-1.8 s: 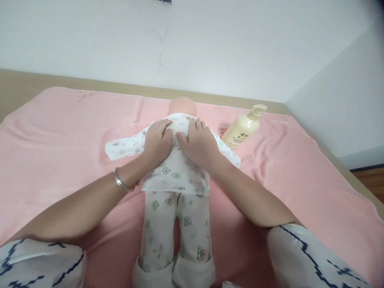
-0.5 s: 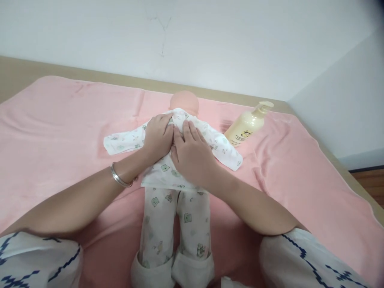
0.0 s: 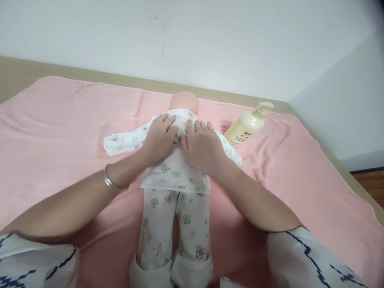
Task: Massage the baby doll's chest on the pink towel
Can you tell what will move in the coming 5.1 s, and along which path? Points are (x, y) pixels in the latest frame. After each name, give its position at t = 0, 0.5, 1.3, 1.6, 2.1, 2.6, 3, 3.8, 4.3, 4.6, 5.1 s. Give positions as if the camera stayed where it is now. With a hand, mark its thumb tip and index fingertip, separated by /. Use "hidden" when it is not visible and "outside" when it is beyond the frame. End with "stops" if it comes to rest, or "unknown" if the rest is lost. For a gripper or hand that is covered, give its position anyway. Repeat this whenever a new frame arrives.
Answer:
left hand: (172, 127)/(178, 122) (175, 129)/(181, 128) (175, 128)/(177, 125) (179, 133)/(184, 130) (175, 126)/(178, 118) (180, 134)/(181, 123) (173, 125)/(179, 126) (178, 133)/(179, 121) (175, 130)/(178, 128) (178, 131)/(182, 134) (181, 135)/(182, 124)
right hand: (182, 135)/(188, 120) (182, 135)/(186, 119) (182, 135)/(184, 120) (186, 132)/(189, 116) (185, 127)/(190, 113) (185, 128)/(188, 114) (178, 144)/(180, 123) (187, 128)/(190, 113) (184, 131)/(182, 121) (185, 129)/(188, 116) (188, 125)/(191, 116)

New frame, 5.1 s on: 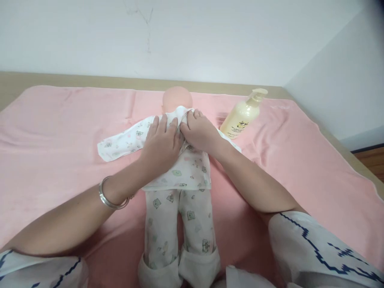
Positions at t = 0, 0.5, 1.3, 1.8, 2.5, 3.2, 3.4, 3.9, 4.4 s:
left hand: (176, 132)/(176, 121) (168, 125)/(172, 120) (167, 124)/(168, 117) (164, 123)/(171, 124) unknown
right hand: (183, 122)/(184, 112) (178, 129)/(178, 113) (178, 124)/(183, 109) (175, 136)/(176, 120) (176, 128)/(176, 123) (180, 122)/(187, 110) (177, 131)/(183, 115) (180, 124)/(184, 110) (179, 125)/(184, 110)

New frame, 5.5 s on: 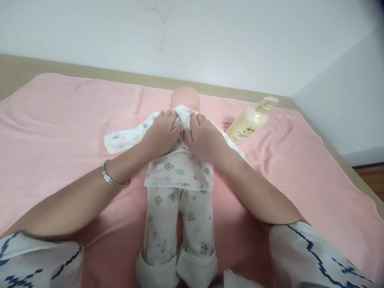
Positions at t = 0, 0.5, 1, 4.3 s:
left hand: (175, 124)/(180, 128) (179, 128)/(182, 130) (179, 128)/(181, 121) (255, 59)/(280, 65)
right hand: (185, 130)/(192, 115) (187, 124)/(194, 111) (188, 122)/(193, 109) (256, 72)/(237, 91)

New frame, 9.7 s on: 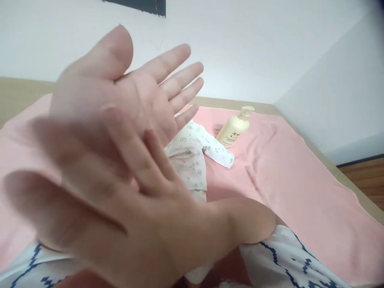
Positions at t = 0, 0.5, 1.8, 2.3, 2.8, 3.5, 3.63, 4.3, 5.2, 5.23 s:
baby doll in white patterned pajamas: (187, 178) (187, 178) (179, 176) stops

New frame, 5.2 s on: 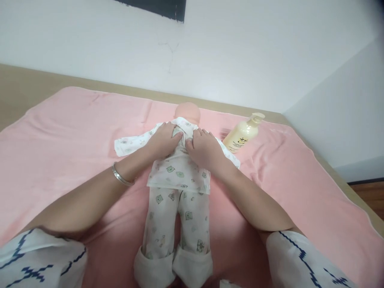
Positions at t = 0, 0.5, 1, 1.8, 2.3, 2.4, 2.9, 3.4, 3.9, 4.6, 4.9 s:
left hand: (179, 133)/(178, 137) (178, 135)/(178, 142) (178, 133)/(177, 140) (184, 141)/(185, 135) (180, 132)/(180, 129) (180, 132)/(180, 128) (180, 132)/(180, 128) (182, 140)/(181, 132) (185, 142)/(184, 131) (177, 134)/(181, 134) (181, 139)/(184, 132)
right hand: (190, 138)/(192, 135) (187, 140)/(193, 131) (188, 140)/(193, 132) (192, 132)/(195, 130) (190, 132)/(194, 131) (190, 131)/(194, 130) (190, 131)/(193, 131) (191, 133)/(193, 130) (192, 132)/(189, 130) (185, 141)/(188, 128) (190, 135)/(191, 127)

